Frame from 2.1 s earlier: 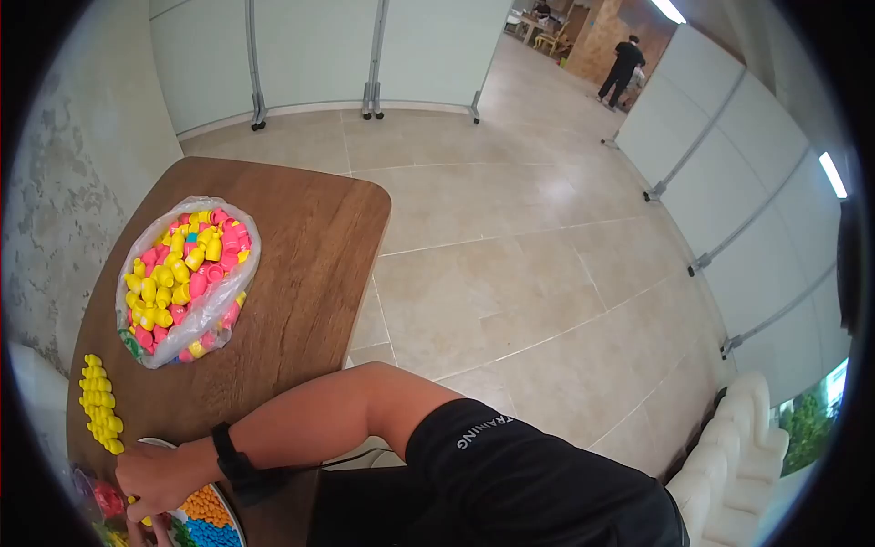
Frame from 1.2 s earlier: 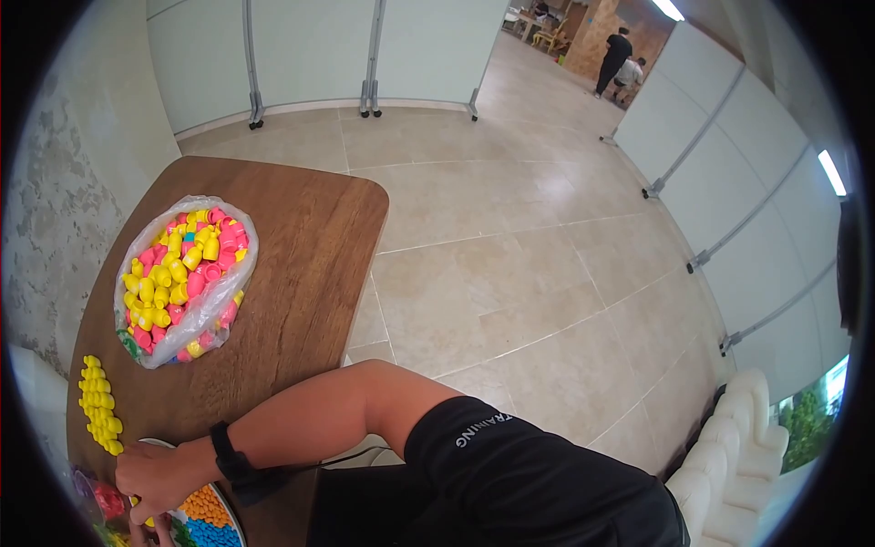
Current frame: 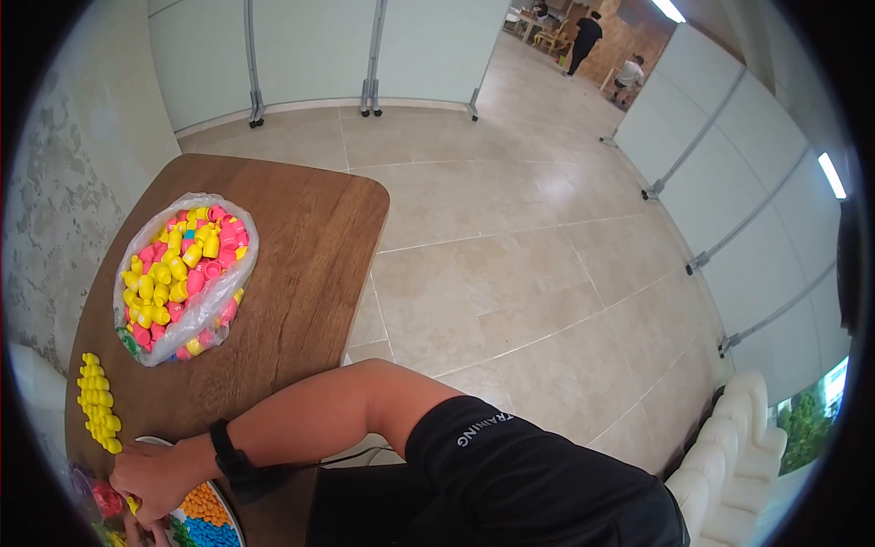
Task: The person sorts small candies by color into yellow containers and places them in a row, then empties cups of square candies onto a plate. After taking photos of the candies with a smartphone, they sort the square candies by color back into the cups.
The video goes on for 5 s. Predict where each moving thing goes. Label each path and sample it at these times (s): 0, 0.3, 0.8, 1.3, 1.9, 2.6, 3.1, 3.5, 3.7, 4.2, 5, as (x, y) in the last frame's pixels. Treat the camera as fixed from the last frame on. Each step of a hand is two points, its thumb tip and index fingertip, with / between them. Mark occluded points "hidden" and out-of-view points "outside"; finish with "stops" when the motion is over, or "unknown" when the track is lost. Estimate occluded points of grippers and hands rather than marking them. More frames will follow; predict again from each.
small yellow container: (134, 506) (131, 503) (133, 504) (129, 501) (126, 501) (110, 453) (101, 365) hidden hidden hidden hidden
right hand: (150, 518)/(144, 493) (148, 514)/(144, 491) (149, 511)/(146, 487) (149, 513)/(148, 489) (147, 513)/(141, 490) (120, 463)/(113, 439) (104, 382)/(102, 358) (122, 279)/(119, 250) (112, 373)/(99, 356) (133, 436)/(105, 434) (131, 431)/(117, 422)

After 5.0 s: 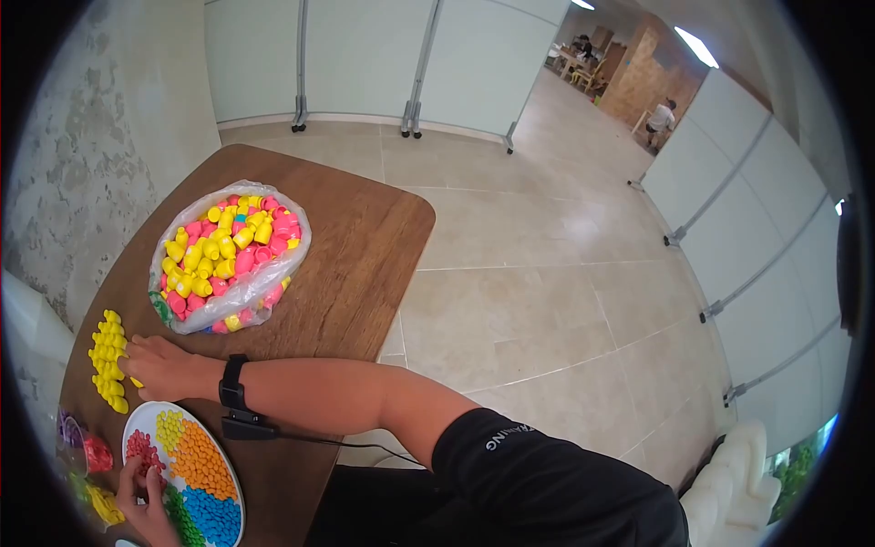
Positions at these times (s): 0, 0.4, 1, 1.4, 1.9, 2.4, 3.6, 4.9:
small yellow container: (135, 380) (134, 410) (139, 469) (131, 464) (137, 475) (133, 474) (145, 458) (129, 464)
yellow container lid: hidden hidden hidden hidden hidden hidden (137, 444) (140, 420)
left hand: (149, 468)/(140, 449) (149, 467)/(140, 448) (150, 471)/(135, 452) (147, 473)/(147, 467) (161, 480)/(162, 479) (158, 482)/(160, 485) (158, 464)/(143, 446) (137, 473)/(123, 458)
right hand: (145, 385)/(131, 372) (139, 373)/(128, 358) (158, 475)/(149, 455) (146, 478)/(150, 453) (149, 482)/(160, 458) (139, 479)/(157, 458) (115, 438)/(153, 449) (121, 419)/(154, 414)

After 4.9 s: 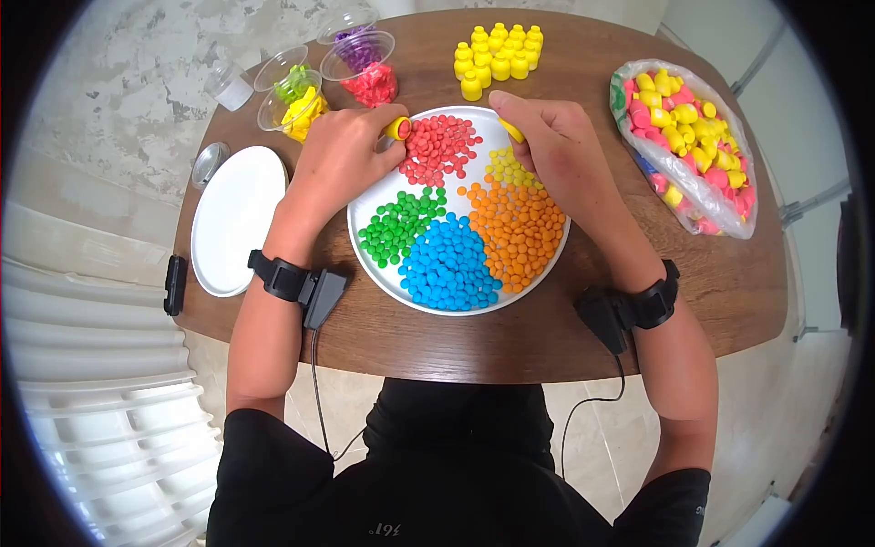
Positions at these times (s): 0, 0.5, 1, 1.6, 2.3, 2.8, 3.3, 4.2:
small yellow container: (398, 130) (400, 126) (398, 121) (452, 148) (426, 139) (430, 144) (585, 123) (744, 135)
left hand: (397, 145)/(399, 120) (393, 135)/(402, 112) (392, 130)/(402, 102) (459, 169)/(458, 135) (440, 156)/(433, 145) (453, 145)/(440, 115) (448, 147)/(439, 117) (455, 161)/(459, 119)
right hand: (498, 102)/(528, 146) (494, 102)/(527, 141) (491, 105)/(519, 141) (463, 154)/(476, 137) (441, 173)/(473, 156) (451, 138)/(456, 183) (438, 140)/(484, 153) (737, 111)/(752, 156)

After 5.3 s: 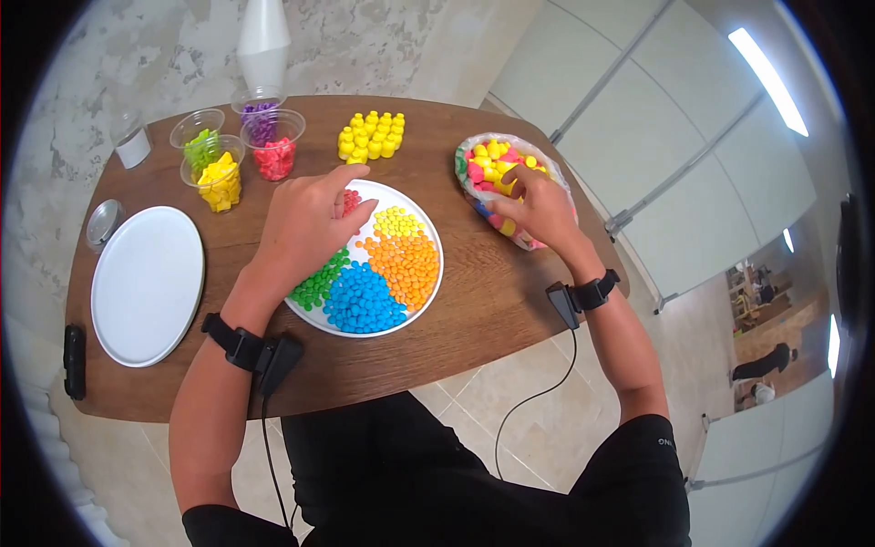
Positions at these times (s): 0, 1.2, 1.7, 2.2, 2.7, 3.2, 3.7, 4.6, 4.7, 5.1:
small yellow container: hidden (397, 180) (359, 218) (374, 227) (361, 213) (294, 210) (281, 259) (318, 225) (323, 221) (341, 206)
yellow container lid: hidden (405, 173) (370, 212) (379, 213) (385, 195) (402, 173) (393, 179) (385, 187) (385, 188) (370, 196)
left hand: (366, 203)/(363, 170) (342, 209)/(331, 194) (368, 235)/(357, 217) (383, 245)/(366, 239) (365, 234)/(363, 206) (306, 229)/(307, 201) (283, 272)/(289, 247) (284, 245)/(285, 238) (285, 244)/(287, 236) (348, 224)/(347, 201)
right hand: (496, 204)/(505, 193) (399, 168)/(402, 171) (366, 205)/(373, 204) (365, 192)/(392, 210) (377, 175)/(394, 205) (403, 154)/(421, 185) (395, 161)/(410, 193) (387, 170)/(404, 196) (387, 171)/(404, 196) (375, 182)/(385, 204)

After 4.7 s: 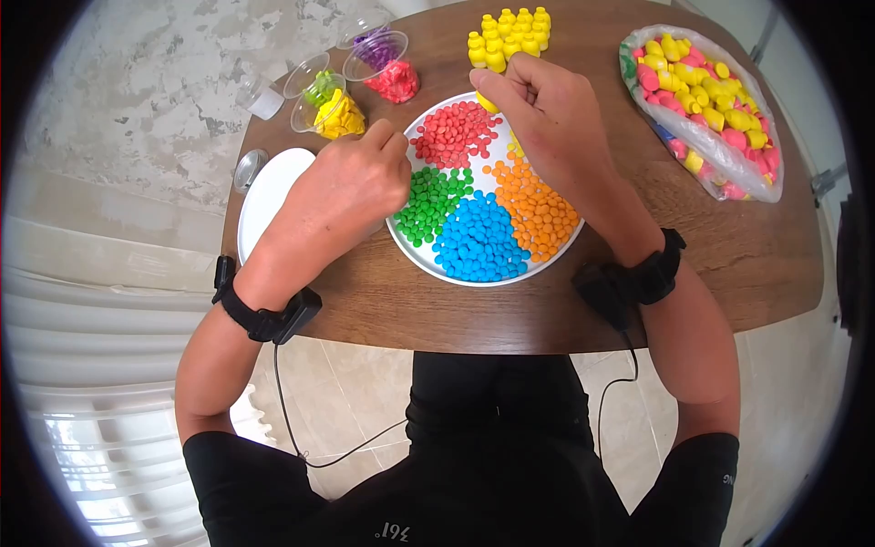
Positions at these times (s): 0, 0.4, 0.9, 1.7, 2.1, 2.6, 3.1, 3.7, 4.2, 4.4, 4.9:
small yellow container: (426, 148) (443, 128) (447, 142) (627, 34) hidden hidden hidden hidden hidden hidden hidden
yellow container lid: (487, 101) (469, 114) (457, 127) hidden hidden hidden hidden hidden hidden hidden hidden
small yellow container: hidden (538, 19) (538, 19) (538, 19) (538, 19) (533, 23) (545, 67) (477, 135) (466, 160) stops
yellow container lid: hidden (538, 10) (538, 10) (538, 10) (538, 10) (533, 13) (557, 57) (493, 127) (514, 101) (539, 107) (537, 151)
left hand: (379, 178)/(379, 171) (455, 149)/(452, 121) (454, 155)/(462, 124) (457, 154)/(442, 72) (450, 144)/(441, 90) (437, 134)/(434, 109) (442, 146)/(432, 127) (458, 152)/(452, 145) (406, 109)/(403, 113) (413, 118)/(403, 124) (412, 129)/(397, 126)
right hand: (477, 80)/(522, 109) (466, 96)/(498, 121) (441, 140)/(479, 130) (606, 34)/(635, 57) (646, 29)/(668, 40) (536, 52)/(530, 25) (538, 63)/(551, 54) (452, 140)/(464, 127) (484, 81)/(490, 94) (496, 76)/(495, 87) (482, 176)/(489, 151)

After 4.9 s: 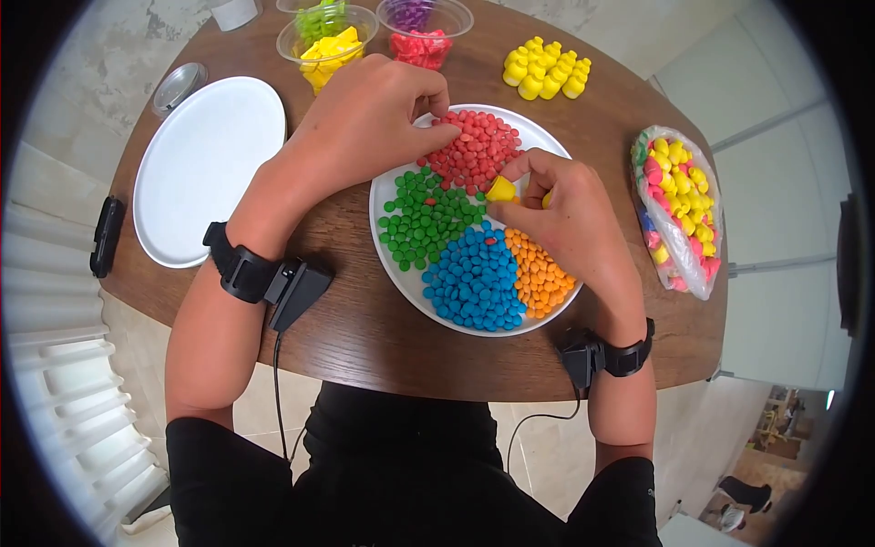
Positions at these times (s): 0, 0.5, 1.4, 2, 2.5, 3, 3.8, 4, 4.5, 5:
small yellow container: (500, 191) (510, 162) (510, 140) (514, 166) (508, 190) hidden hidden hidden hidden hidden
yellow container lid: (548, 200) (553, 195) (565, 183) (535, 183) (505, 175) hidden hidden hidden hidden hidden
left hand: (449, 124)/(431, 111) (463, 139)/(445, 128) (487, 172)/(505, 128) (499, 191)/(510, 150) (482, 205)/(482, 178) (434, 171)/(434, 154) (460, 177)/(446, 159) (472, 182)/(461, 163) (491, 174)/(493, 122) (478, 163)/(478, 109)
right hand: (499, 209)/(513, 184) (507, 152)/(523, 180) (515, 163)/(515, 127) (544, 147)/(529, 138) (517, 145)/(499, 149) (465, 181)/(482, 178) (468, 149)/(461, 167) (446, 133)/(447, 156) (484, 119)/(470, 138) (480, 120)/(466, 140)

